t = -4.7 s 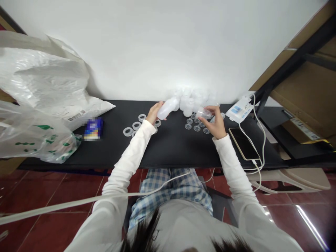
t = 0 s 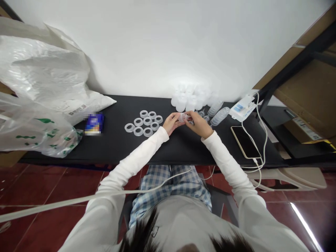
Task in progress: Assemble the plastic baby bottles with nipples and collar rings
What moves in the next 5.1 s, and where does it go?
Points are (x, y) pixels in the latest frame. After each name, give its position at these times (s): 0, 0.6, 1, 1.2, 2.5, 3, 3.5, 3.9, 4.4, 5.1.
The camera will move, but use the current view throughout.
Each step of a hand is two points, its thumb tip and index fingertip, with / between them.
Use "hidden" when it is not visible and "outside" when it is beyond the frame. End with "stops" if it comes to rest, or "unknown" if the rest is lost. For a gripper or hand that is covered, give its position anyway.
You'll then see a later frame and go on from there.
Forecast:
translucent collar ring: (182, 118) (170, 125) (173, 124) (172, 123) (157, 115) (159, 116) (176, 117) (172, 113) (178, 116) (178, 116)
clear silicone nipple: (186, 119) (189, 126) (192, 129) hidden hidden hidden hidden (179, 115) stops
left hand: (181, 113)/(180, 115) (173, 123)/(171, 124) (173, 127)/(170, 124) (173, 126)/(171, 119) (167, 119)/(169, 114) (167, 119)/(169, 114) (175, 119)/(176, 115) (169, 110)/(169, 112) (177, 112)/(177, 113) (178, 112)/(178, 112)
right hand: (184, 121)/(184, 116) (191, 128)/(187, 125) (196, 130)/(191, 126) (187, 126)/(182, 123) (176, 125)/(175, 123) (185, 122)/(187, 121) (189, 120)/(184, 119) (180, 114)/(180, 112) stops

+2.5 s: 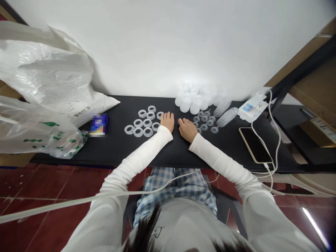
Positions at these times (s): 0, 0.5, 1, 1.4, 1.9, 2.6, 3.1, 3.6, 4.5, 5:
translucent collar ring: (161, 115) (163, 116) (180, 117) (176, 113) (182, 116) (182, 117) (182, 118) (183, 116) (182, 113) (206, 104)
clear silicone nipple: hidden hidden hidden (183, 116) (184, 116) (183, 118) (182, 119) (183, 118) (185, 114) (209, 104)
left hand: (171, 120)/(173, 114) (171, 120)/(173, 114) (179, 120)/(180, 115) (173, 111)/(173, 113) (181, 112)/(181, 113) (182, 113)/(183, 112) (184, 114)/(182, 114) (185, 115)/(179, 115) (183, 114)/(179, 109) (189, 108)/(181, 102)
right hand: (181, 125)/(179, 124) (189, 123)/(191, 122) (194, 121)/(188, 119) (184, 114)/(184, 113) (184, 115)/(187, 115) (183, 114)/(185, 115) (183, 115)/(185, 116) (182, 115)/(186, 116) (185, 113)/(184, 111) (201, 102)/(204, 102)

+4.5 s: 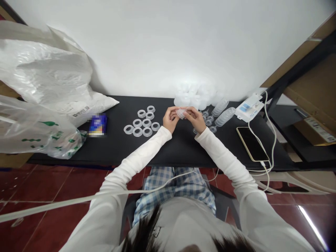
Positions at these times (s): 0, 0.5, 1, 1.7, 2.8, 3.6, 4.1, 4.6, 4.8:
frosted plastic baby bottle: (184, 102) (184, 103) (179, 114) (174, 116) (176, 116) (183, 119) (184, 119) (171, 109) (171, 108)
translucent collar ring: (181, 113) (204, 104) (193, 109) (186, 114) (188, 115) (196, 115) (196, 117) (182, 104) (183, 104)
clear silicone nipple: (183, 114) (208, 104) (199, 108) (191, 114) (192, 116) hidden hidden (187, 103) (187, 102)
left hand: (182, 114)/(178, 109) (188, 109)/(180, 102) (180, 114)/(176, 108) (168, 109)/(171, 112) (169, 104)/(173, 111) (188, 122)/(186, 114) (188, 119)/(186, 116) (166, 104)/(168, 105) (165, 104)/(167, 105)
right hand: (184, 112)/(183, 111) (199, 102)/(202, 102) (197, 110)/(196, 104) (189, 116)/(187, 112) (189, 110)/(188, 118) (196, 107)/(193, 112) (198, 110)/(190, 114) (228, 101)/(227, 104) (229, 101)/(231, 107)

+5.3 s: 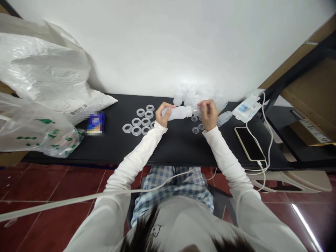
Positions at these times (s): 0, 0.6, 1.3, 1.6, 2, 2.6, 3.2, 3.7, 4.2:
frosted plastic baby bottle: (176, 113) (178, 114) (180, 115) (180, 115) (137, 95) stops
translucent collar ring: (189, 111) (190, 114) (191, 116) (191, 114) (133, 85) (134, 88) stops
clear silicone nipple: (194, 111) hidden hidden hidden (131, 81) (133, 83) stops
clear bottle cap: (198, 111) (194, 115) (195, 116) (195, 114) (131, 81) stops
translucent collar ring: (154, 125) (154, 125) (154, 125) (154, 125) (154, 125) (156, 126) (179, 113) (180, 113) (182, 114)
clear silicone nipple: (195, 130) (195, 130) (195, 130) (195, 130) (195, 130) (196, 127) (188, 109) (183, 114) (183, 116)
right hand: (203, 103)/(198, 105) (196, 108)/(192, 112) (196, 106)/(195, 114) (198, 102)/(197, 109) (197, 133)/(193, 131) (195, 132)/(193, 128) (189, 106)/(188, 106) (182, 113)/(183, 112) (182, 113)/(185, 111)

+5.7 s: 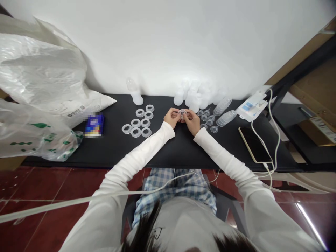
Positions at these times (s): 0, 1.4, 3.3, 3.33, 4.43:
frosted plastic baby bottle: (178, 97) (178, 97) (175, 114) stops
clear silicone nipple: (182, 116) (188, 113) (192, 112) stops
right hand: (182, 113)/(182, 111) (192, 107)/(185, 107) (190, 115)/(189, 111) (190, 115)/(189, 110) (193, 108)/(189, 112)

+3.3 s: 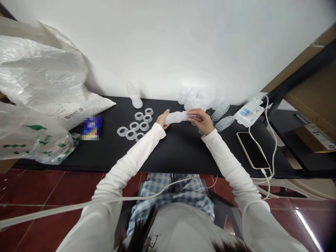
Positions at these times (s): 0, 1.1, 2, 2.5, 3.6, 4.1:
frosted plastic baby bottle: (174, 118) (174, 116) (183, 119) (173, 114) (178, 119) (178, 114)
translucent collar ring: (185, 116) (187, 118) (197, 117) (187, 113) (191, 119) (192, 113)
clear bottle cap: hidden (226, 105) (226, 105) (230, 104) (197, 119) (197, 112)
left hand: (170, 107)/(169, 116) (171, 111)/(169, 111) (184, 127)/(180, 118) (171, 113)/(168, 108) (180, 117)/(173, 115) (183, 116)/(176, 110)
right hand: (189, 119)/(188, 115) (192, 113)/(188, 116) (201, 108)/(196, 114) (227, 97)/(227, 99) (200, 111)/(197, 117) (198, 104)/(196, 111)

